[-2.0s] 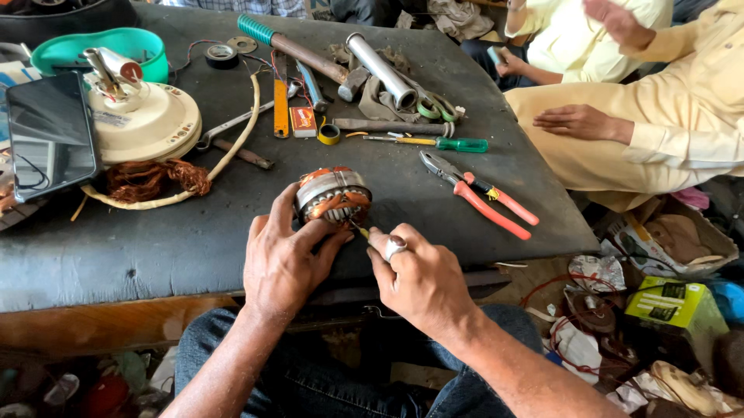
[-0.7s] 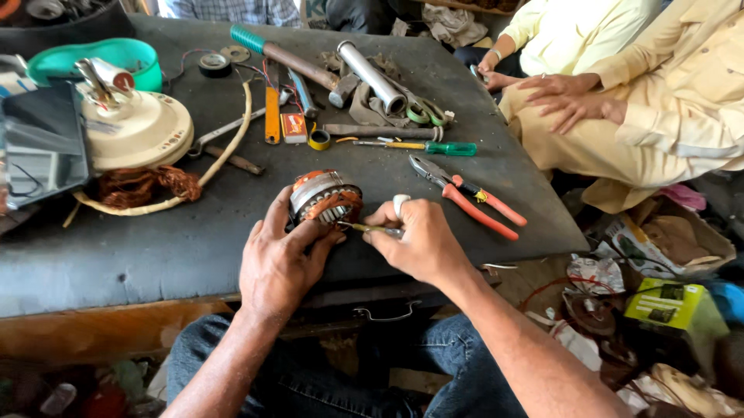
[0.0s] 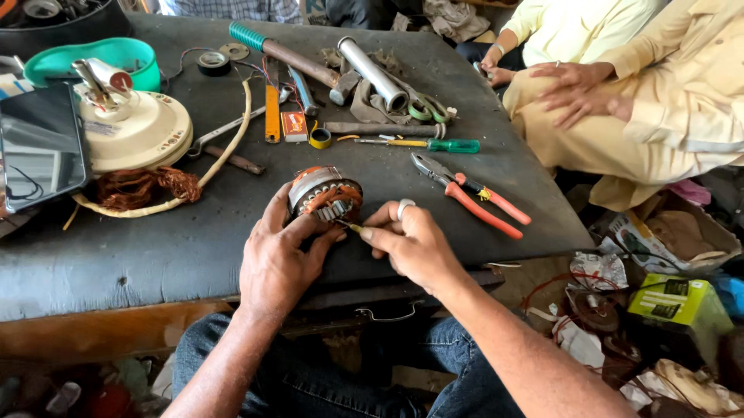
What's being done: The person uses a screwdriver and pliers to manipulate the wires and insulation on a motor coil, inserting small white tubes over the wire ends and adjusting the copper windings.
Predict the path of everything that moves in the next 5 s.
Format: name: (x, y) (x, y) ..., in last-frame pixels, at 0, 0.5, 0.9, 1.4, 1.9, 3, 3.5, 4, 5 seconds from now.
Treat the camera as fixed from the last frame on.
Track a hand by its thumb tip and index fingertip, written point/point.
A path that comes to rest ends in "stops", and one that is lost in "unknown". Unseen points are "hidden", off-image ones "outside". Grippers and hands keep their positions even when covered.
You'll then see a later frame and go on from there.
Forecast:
small yellowish screwdriver with red end: (362, 231) (366, 234) (355, 233) (344, 229) hidden (374, 234) (375, 242) (361, 233) (369, 230)
right hand: (365, 234)/(368, 234) (361, 237)/(367, 234) (354, 233)/(359, 231) (344, 243)/(347, 236) (331, 227)/(330, 221) (370, 239)/(375, 229) (367, 244)/(371, 230) (363, 240)/(360, 232) (360, 234)/(365, 226)

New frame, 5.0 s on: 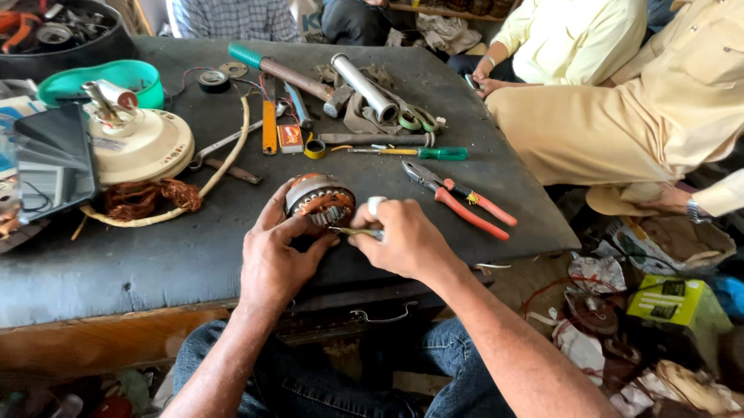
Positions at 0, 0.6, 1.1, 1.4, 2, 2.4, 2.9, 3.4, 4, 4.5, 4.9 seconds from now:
motor stator with copper windings: (320, 202) (315, 198) (317, 195) (325, 202) (327, 204) (335, 204) (335, 206) (337, 203) (335, 208) (327, 204) (323, 210)
small yellowish screwdriver with red end: (363, 232) (338, 232) (339, 223) (338, 226) (394, 195) stops
left hand: (332, 242)/(318, 225) (328, 233)/(313, 219) (329, 232)/(315, 220) (336, 240)/(326, 225) (324, 236)/(314, 227) (324, 231)/(325, 172) (319, 215)/(326, 163) (322, 196)/(333, 160) (327, 196)/(334, 165) (345, 209)/(317, 168) (343, 188)/(323, 193)
right hand: (354, 237)/(359, 229) (346, 231)/(350, 235) (344, 227)/(349, 229) (348, 232)/(352, 231) (391, 207)/(396, 191) (395, 205)/(399, 194) (396, 204)/(399, 199) stops

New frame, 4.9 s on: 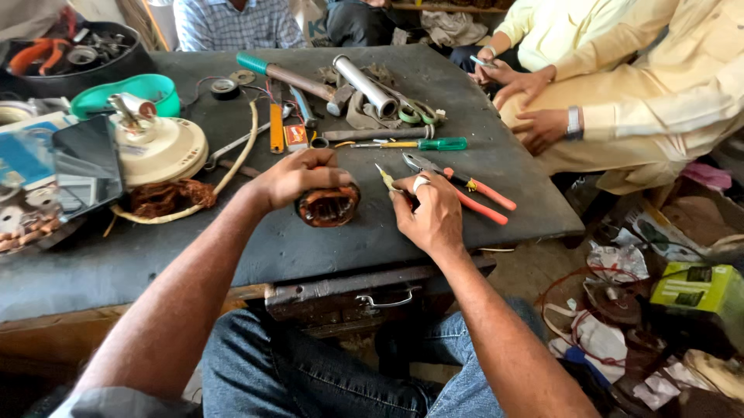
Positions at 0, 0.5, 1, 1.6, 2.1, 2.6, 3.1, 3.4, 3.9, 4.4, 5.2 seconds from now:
small yellowish screwdriver with red end: (392, 185) (389, 182) (384, 183) (389, 206) (352, 226) (357, 220) (358, 219) (358, 225) (348, 228) (341, 228) (352, 229)
left hand: (345, 178)/(328, 185) (338, 173)/(339, 189) (336, 167)/(327, 192) (319, 155)/(327, 169) (325, 157)/(339, 172) (332, 161)/(336, 177) (331, 160)/(341, 176) (322, 159)/(343, 173) (319, 158)/(338, 169) (322, 163)/(343, 177) (320, 165)/(341, 179)
right hand: (398, 193)/(401, 187) (394, 191)/(399, 188) (386, 199)/(387, 179) (396, 214)/(393, 200) (349, 229)/(350, 215) (347, 222)/(354, 217) (360, 222)/(365, 220) (364, 229)/(370, 230) (355, 228)/(353, 235) (342, 233)/(343, 236) (348, 236)/(349, 224)

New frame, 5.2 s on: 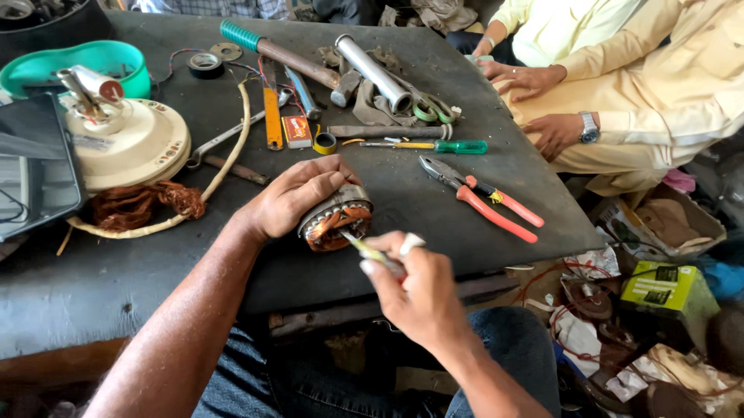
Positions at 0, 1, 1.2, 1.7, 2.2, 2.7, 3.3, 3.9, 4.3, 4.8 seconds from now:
small yellowish screwdriver with red end: (373, 253) (377, 249) (366, 249) (375, 253) (377, 250) (370, 239) (386, 236) (388, 237) (384, 237) (378, 240)
left hand: (338, 177)/(358, 191) (341, 181)/(356, 193) (340, 177)/(356, 194) (339, 173)/(356, 188) (346, 183)/(358, 189) (356, 180)/(348, 190) (344, 172)/(353, 183) stops
right hand: (369, 263)/(369, 247) (369, 250)/(383, 253) (368, 259)/(381, 256) (375, 265)/(381, 252) (375, 257)/(380, 248) (368, 240)/(369, 237) (381, 245)/(384, 235) (383, 246)/(389, 236) (381, 246)/(387, 239) (375, 247)/(383, 243)

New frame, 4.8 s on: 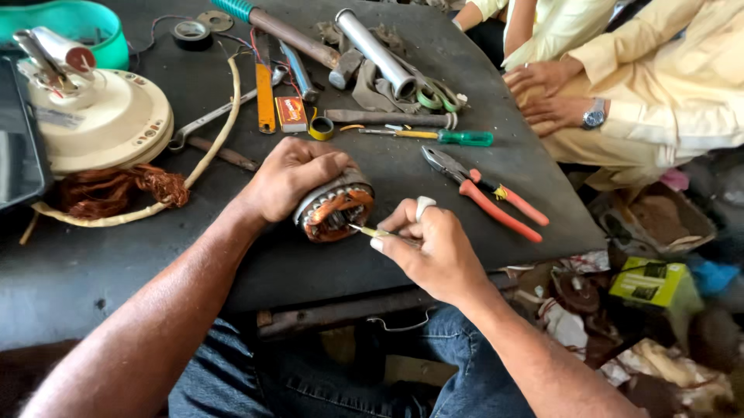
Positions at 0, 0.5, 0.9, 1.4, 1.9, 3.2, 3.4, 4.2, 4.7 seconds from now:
motor stator with copper windings: (335, 206) (325, 191) (326, 190) (337, 207) (340, 209) (359, 210) (355, 214) (360, 212) (354, 208)
small yellowish screwdriver with red end: (381, 236) (366, 233) (373, 230) (364, 239) (433, 211) (426, 201) (426, 203) (433, 195) (381, 244)
left hand: (345, 160)/(356, 173) (318, 136)/(341, 156) (317, 130)/(339, 154) (336, 161)/(352, 173) (342, 165)/(343, 166) (341, 230)/(346, 168) (349, 237)/(340, 169) (346, 244)/(351, 162) (352, 248)/(352, 167)
right hand: (378, 242)/(386, 238) (367, 238)/(376, 240) (368, 232)/(380, 232) (355, 240)/(369, 235) (434, 218)/(441, 214) (429, 210)/(440, 202) (430, 210)/(441, 202) (440, 204)/(445, 192) (380, 254)/(384, 241)

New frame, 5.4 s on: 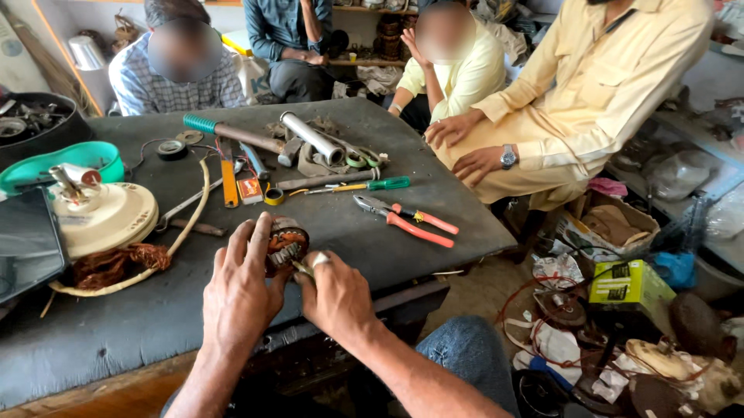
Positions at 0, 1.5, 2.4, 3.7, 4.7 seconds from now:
small yellowish screwdriver with red end: (302, 269) (362, 225) stops
left hand: (285, 275)/(264, 213) (273, 259)/(268, 211) (269, 256)/(265, 211) (274, 242)/(272, 217) (298, 229)/(276, 212)
right hand: (300, 274)/(307, 262) (482, 171)/(466, 191) (388, 306)/(378, 275) (387, 301)/(375, 272) (384, 301)/(374, 272)

